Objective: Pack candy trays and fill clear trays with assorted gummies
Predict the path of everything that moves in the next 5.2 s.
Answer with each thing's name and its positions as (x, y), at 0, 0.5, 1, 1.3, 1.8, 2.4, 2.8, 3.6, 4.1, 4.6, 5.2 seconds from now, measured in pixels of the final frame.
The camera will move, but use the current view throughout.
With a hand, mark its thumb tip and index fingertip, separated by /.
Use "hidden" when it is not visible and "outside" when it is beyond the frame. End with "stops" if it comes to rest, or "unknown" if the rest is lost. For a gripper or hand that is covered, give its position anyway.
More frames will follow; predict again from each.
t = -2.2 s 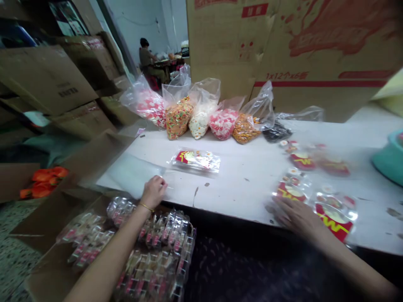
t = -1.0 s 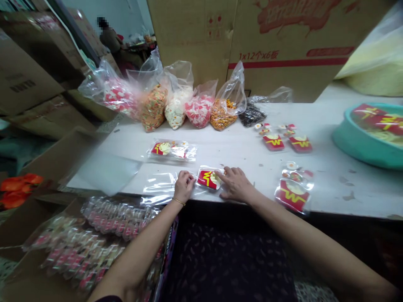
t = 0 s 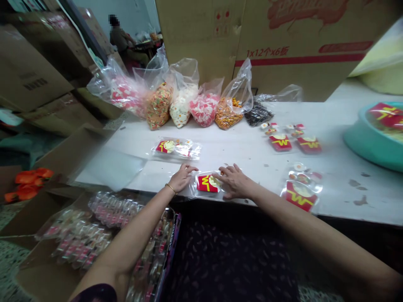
clear candy tray with red fries label: (215, 184) (215, 183) (210, 181) (210, 185) (209, 185) (206, 179) (204, 178) (215, 177) (230, 233) (238, 270) (237, 282)
clear plastic sleeve: (176, 182) (178, 184) (170, 191) (168, 189) (175, 190) (177, 187) (178, 188) (165, 204) (179, 291) outside outside
left hand: (191, 175)/(198, 170) (194, 175)/(196, 174) (186, 178)/(184, 181) (185, 175)/(184, 177) (190, 180)/(195, 178) (199, 180)/(200, 181) (199, 178)/(201, 180) (188, 187)/(188, 190) (209, 235)/(214, 236) (211, 271)/(219, 274) (193, 262)/(191, 267)
right hand: (225, 198)/(212, 174) (224, 196)/(211, 173) (218, 196)/(209, 172) (220, 198)/(208, 176) (219, 198)/(206, 176) (206, 187)/(203, 170) (201, 182)/(199, 172) (221, 192)/(215, 165) (245, 254)/(227, 216) (259, 293)/(232, 252) (258, 292)/(229, 264)

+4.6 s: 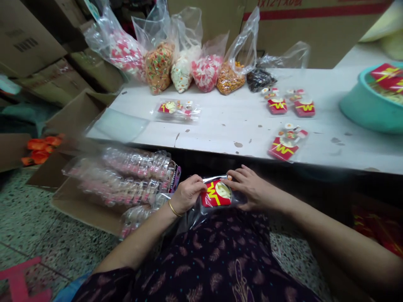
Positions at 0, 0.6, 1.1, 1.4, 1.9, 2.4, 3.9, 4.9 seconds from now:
clear candy tray with red fries label: (224, 192) (221, 198) (219, 197) (218, 198) (216, 195) (223, 166) (210, 198) (197, 196)
clear plastic sleeve: (186, 214) (187, 212) (187, 211) (187, 211) (185, 210) (193, 172) (187, 208) (183, 206)
left hand: (203, 188)/(209, 191) (189, 187)/(188, 192) (190, 187)/(195, 181) (192, 194)/(193, 192) (199, 191)/(199, 194) (206, 165)/(206, 165) (208, 187)/(205, 188) (206, 188)/(205, 189)
right hand: (238, 205)/(220, 180) (237, 204)/(217, 186) (234, 202)/(214, 184) (232, 203)/(214, 186) (228, 201)/(210, 183) (232, 175)/(219, 152) (227, 204)/(212, 178) (220, 179)/(222, 190)

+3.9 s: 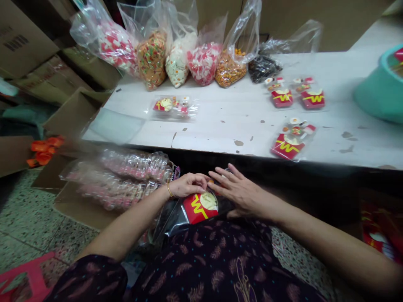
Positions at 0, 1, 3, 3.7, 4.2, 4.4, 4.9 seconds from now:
clear candy tray with red fries label: (208, 203) (194, 202) hidden (201, 163) (200, 166) (199, 152) (205, 146)
clear plastic sleeve: (184, 215) (179, 213) hidden (190, 192) (186, 196) (190, 163) (199, 147)
small pink gummy: hidden hidden (192, 30) (238, 124) (230, 142) hidden hidden
right hand: (227, 209)/(210, 182) (219, 184)/(221, 194) (195, 31)/(197, 31) (229, 128)/(233, 124) (226, 143)/(229, 134) (223, 138)/(225, 136) (225, 141)/(227, 143)

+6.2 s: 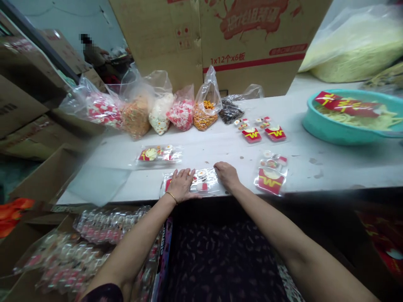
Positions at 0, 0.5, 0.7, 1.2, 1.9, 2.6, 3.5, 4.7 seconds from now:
clear candy tray with red fries label: (190, 182) (177, 192) (159, 162) (152, 153) stops
clear candy tray with red fries label: (272, 173) (272, 173) (272, 173) (272, 173) (271, 168) (246, 175) (233, 172) (228, 171)
clear plastic sleeve: (191, 183) (177, 192) (157, 165) (152, 154) (155, 153) stops
clear plastic sleeve: hidden hidden hidden hidden (96, 183) (187, 180) (186, 186) (185, 192)
left hand: (200, 197)/(194, 171) (184, 202)/(177, 175) (137, 187)/(119, 176) (148, 171)/(144, 164) (117, 187)/(117, 190) (207, 178)/(206, 180) (205, 179)/(203, 182) (199, 185)/(197, 187)
right hand: (218, 168)/(214, 168) (190, 198)/(177, 173) (174, 174)/(162, 152) (161, 159)/(156, 141) (255, 183)/(251, 178) (254, 188)/(250, 164) (240, 184)/(235, 161) (234, 183)/(230, 161)

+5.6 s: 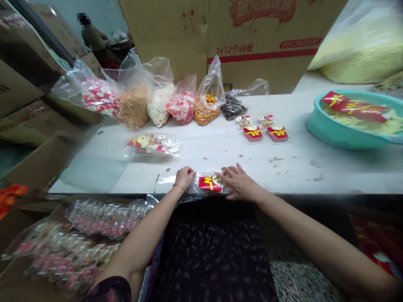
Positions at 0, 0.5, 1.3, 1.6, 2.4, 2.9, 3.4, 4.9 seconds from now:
clear candy tray with red fries label: (218, 183) (224, 179) (223, 182) (218, 188) (216, 186) (214, 187) (210, 184) (149, 140)
clear plastic sleeve: (179, 186) (178, 190) (176, 190) (180, 186) (186, 189) (195, 186) (208, 184) (151, 142)
left hand: (193, 172)/(194, 175) (193, 173)/(193, 176) (194, 173)/(194, 175) (193, 171)/(194, 173) (199, 185)/(201, 184) (219, 179)/(222, 182) (220, 187)/(216, 167) (133, 165)/(128, 160)
right hand: (227, 198)/(216, 174) (219, 187)/(211, 182) (219, 198)/(208, 183) (219, 204)/(204, 190) (220, 192)/(210, 170) (229, 178)/(229, 181) (232, 179)/(229, 165) (214, 129)/(219, 119)

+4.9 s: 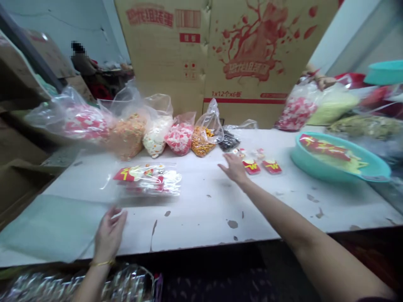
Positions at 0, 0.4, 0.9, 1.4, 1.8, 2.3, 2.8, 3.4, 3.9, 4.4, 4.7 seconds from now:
clear candy tray with red fries label: (248, 163) (248, 167) (255, 188) (239, 201) (240, 204) (248, 209) (234, 222) (231, 229) (231, 226) (227, 222) (229, 220)
clear plastic sleeve: hidden hidden hidden hidden (180, 224) (185, 226) (184, 238) (183, 237) (186, 237) (188, 238) (190, 235)
right hand: (218, 165)/(221, 154) (249, 175)/(252, 167) (244, 209)/(246, 194) (244, 224)/(226, 195) (243, 219)/(230, 190) (248, 223)/(242, 194) (236, 241)/(224, 208) (237, 249)/(220, 217) (235, 244)/(217, 209) (225, 233)/(218, 223) (235, 219)/(230, 211)

